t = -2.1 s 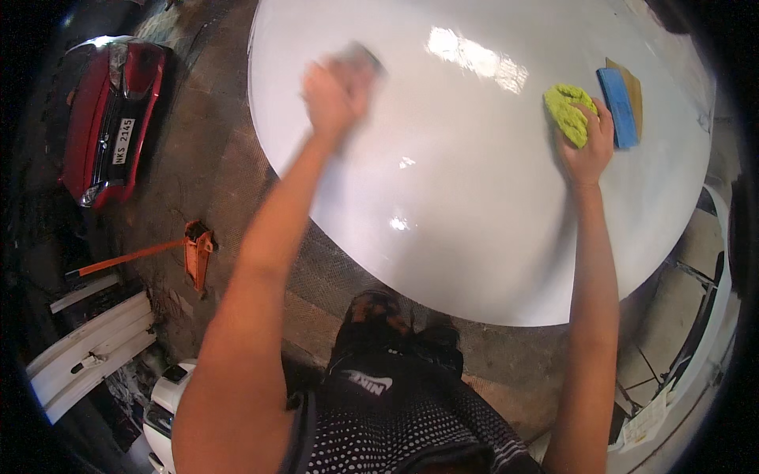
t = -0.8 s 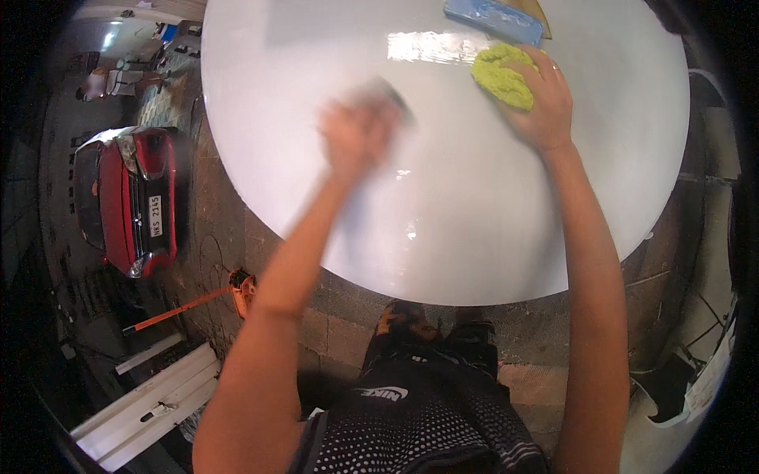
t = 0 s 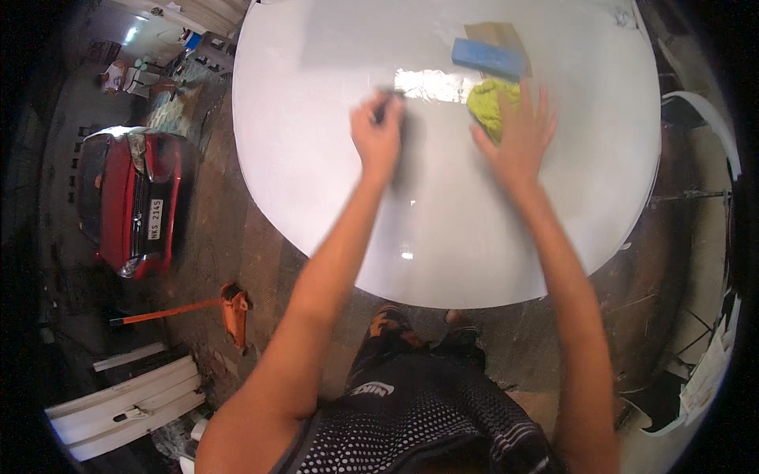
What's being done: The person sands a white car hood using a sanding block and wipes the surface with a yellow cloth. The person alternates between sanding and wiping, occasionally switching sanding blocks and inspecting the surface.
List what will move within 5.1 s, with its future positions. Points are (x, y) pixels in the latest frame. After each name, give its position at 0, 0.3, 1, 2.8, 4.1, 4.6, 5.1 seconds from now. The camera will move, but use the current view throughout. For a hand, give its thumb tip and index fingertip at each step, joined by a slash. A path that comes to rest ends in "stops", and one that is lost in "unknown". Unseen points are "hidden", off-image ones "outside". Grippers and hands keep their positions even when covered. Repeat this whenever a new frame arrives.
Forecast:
blue sanding block: (487, 58) (487, 58) (487, 58) (487, 58) (439, 57) (344, 296) (291, 344)
dark grey sanding block: (383, 107) (393, 196) (370, 119) (466, 298) (461, 145) stops
tan-backed sandpaper sheet: (385, 100) (417, 186) (486, 282) (504, 371) (560, 285) (386, 285) (334, 316)
left hand: (398, 104)/(384, 97) (409, 203)/(412, 174) (387, 141)/(386, 132) (465, 293)/(477, 274) (451, 91)/(426, 78) (369, 299)/(342, 276) (325, 344)/(297, 324)
right hand: (481, 124)/(504, 95) (410, 190)/(409, 194) (503, 293)/(513, 279) (507, 385)/(515, 379) (570, 290)/(568, 282) (385, 277)/(384, 261) (341, 311)/(336, 300)

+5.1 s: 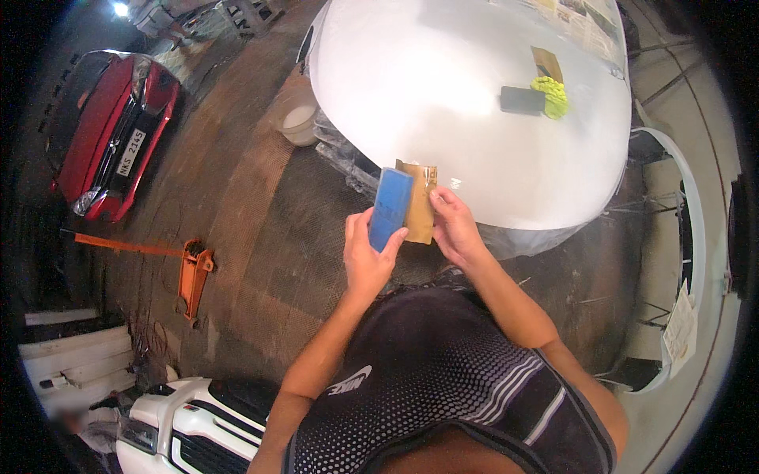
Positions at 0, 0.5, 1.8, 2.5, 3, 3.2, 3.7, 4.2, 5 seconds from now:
blue sanding block: (390, 209) (427, 193) (416, 192) (376, 217) (351, 224) (356, 223) (342, 204) (358, 209) (372, 206)
tan-backed sandpaper sheet: (417, 203) (446, 191) (426, 185) (378, 196) (352, 205) (361, 204) (354, 189) (365, 191) (375, 193)
left hand: (403, 232)/(375, 207) (436, 219)/(405, 193) (399, 209)/(393, 184) (391, 239)/(356, 213) (374, 243)/(337, 227) (372, 241)/(336, 223) (358, 222)/(324, 203) (370, 227)/(338, 205) (363, 233)/(355, 198)
right hand: (434, 192)/(422, 188) (446, 194)/(437, 185) (412, 191)/(413, 181) (388, 213)/(383, 203) (375, 211)/(366, 220) (377, 209)/(366, 214) (364, 195)/(355, 203) (379, 204)/(369, 202) (377, 202)/(382, 192)

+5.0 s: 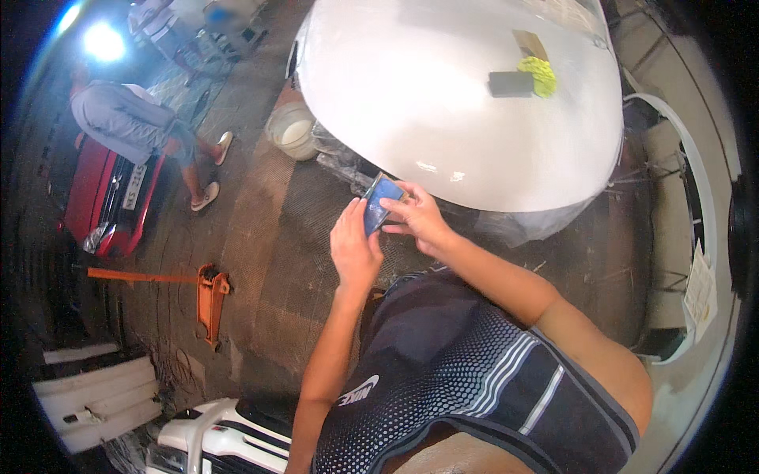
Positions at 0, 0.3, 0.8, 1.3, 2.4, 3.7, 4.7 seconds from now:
yellow cloth: (540, 76) (540, 76) (541, 69) (568, 65) (502, 67) (452, 90) (530, 82)
blue sanding block: (381, 204) (412, 195) (352, 262) (343, 367) (347, 369) (418, 123) (368, 87)
tan-backed sandpaper sheet: (382, 192) (410, 183) (350, 251) hidden (344, 366) (417, 117) (372, 77)
left hand: (375, 232)/(363, 198) (411, 216)/(391, 179) (363, 276)/(339, 263) (354, 364)/(332, 366) (338, 361)/(329, 356) (423, 133)/(416, 120) (383, 87)/(375, 80)
right hand: (385, 200)/(389, 190) (409, 194)/(409, 178) (527, 79)/(546, 76) (566, 69)/(565, 65) (493, 81)/(500, 74) (435, 111)/(444, 96) (520, 94)/(528, 78)

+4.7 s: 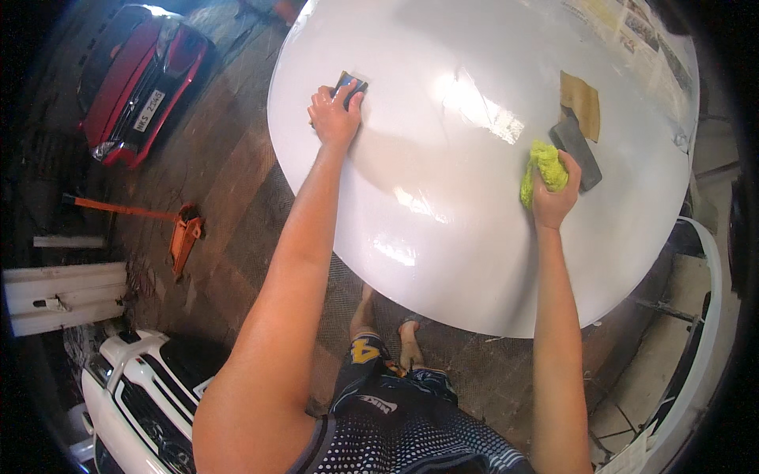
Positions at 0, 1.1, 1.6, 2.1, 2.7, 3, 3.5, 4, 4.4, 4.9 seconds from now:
yellow cloth: (543, 169) (559, 188) (555, 187) (551, 186) (557, 196) (553, 187) (549, 179) (555, 173) (553, 169) (550, 178)
blue sanding block: (343, 95) (353, 56) (355, 47) (354, 56) (443, 165) (354, 74) (404, 165) (453, 241) (440, 233) (447, 217)
tan-backed sandpaper sheet: (352, 84) (363, 44) (366, 35) (367, 38) hidden hidden hidden (471, 234) (470, 226) (469, 217)
left hand: (361, 99)/(356, 88) (382, 64)/(372, 61) (383, 50)/(376, 42) (381, 53)/(373, 47) (457, 156)/(455, 142) (384, 72)/(364, 66) (423, 169)/(414, 154) (463, 226)/(456, 212) (446, 214)/(430, 194) (456, 205)/(457, 189)
right hand: (538, 169)/(559, 152) (555, 188)/(578, 175) (551, 186)/(575, 172) (549, 184)/(572, 171) (552, 194)/(575, 180) (551, 189)/(574, 174) (545, 180)/(566, 164) (547, 171)/(566, 152) (546, 168)/(564, 150) (542, 177)/(563, 156)

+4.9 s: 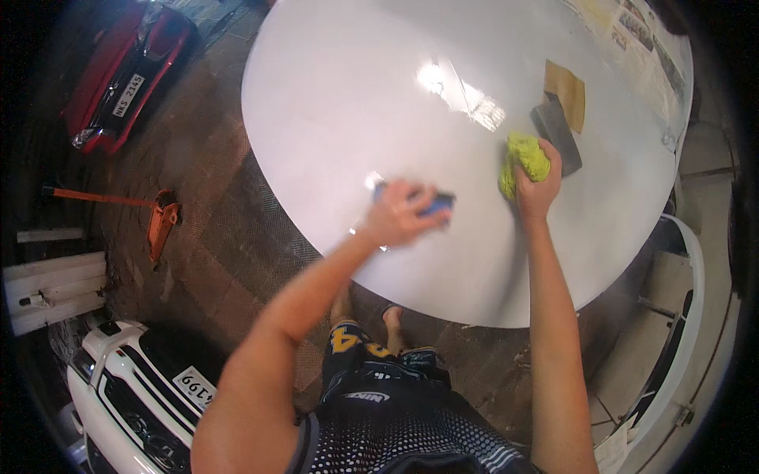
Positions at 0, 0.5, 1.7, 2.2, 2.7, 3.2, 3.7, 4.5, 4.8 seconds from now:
yellow cloth: (523, 162) (523, 165) (530, 156) (531, 157) (521, 159) (518, 165) (512, 161) (516, 129) (551, 132)
blue sanding block: (414, 203) (379, 120) (404, 224) (365, 166) (304, 79) (310, 41) (389, 39) (422, 44) (451, 164)
tan-backed sandpaper sheet: (436, 203) hidden (426, 220) (372, 135) (317, 59) (321, 21) (408, 23) (444, 31) (470, 165)
left hand: (423, 190)/(424, 174) (389, 113)/(383, 100) (412, 209)/(404, 190) (382, 159)/(367, 149) (336, 77)/(325, 72) (354, 39)/(340, 35) (426, 47)/(413, 42) (448, 145)/(457, 131) (466, 162)/(482, 156)
right hand: (515, 162)/(537, 141) (515, 163)/(537, 141) (526, 155)/(547, 138) (528, 157)/(549, 139) (517, 159)/(537, 138) (518, 166)/(535, 144) (507, 160)/(530, 140) (514, 127)/(536, 113) (549, 128)/(569, 119)

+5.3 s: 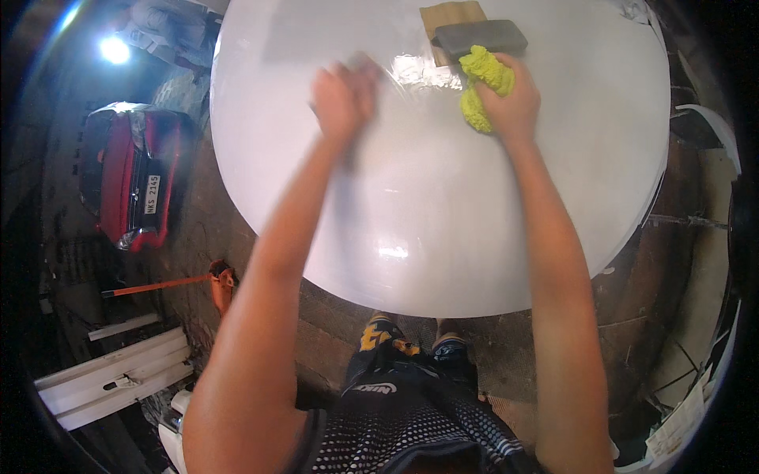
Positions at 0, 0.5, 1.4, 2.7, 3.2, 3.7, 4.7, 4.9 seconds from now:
yellow cloth: (484, 83) (476, 87) (477, 88) (381, 69) (491, 49) (496, 101) (501, 98) (487, 97)
blue sanding block: (347, 87) (304, 73) (345, 90) (305, 271) (407, 235) (397, 143) (405, 155) (300, 80)
tan-backed sandpaper sheet: (365, 98) (312, 49) hidden (303, 269) (424, 223) (409, 124) (421, 141) (304, 57)
left hand: (367, 87)/(362, 78) (338, 62)/(331, 60) (384, 86)/(365, 89) (282, 257)/(297, 246) (432, 246)/(434, 228) (413, 142)/(414, 126) (419, 145)/(422, 130) (322, 60)/(319, 58)
right hand: (474, 80)/(491, 58) (472, 84)/(487, 61) (474, 86)/(490, 63) (386, 73)/(390, 53) (494, 46)/(494, 23) (494, 96)/(502, 71) (497, 89)/(507, 67) (481, 89)/(490, 66)

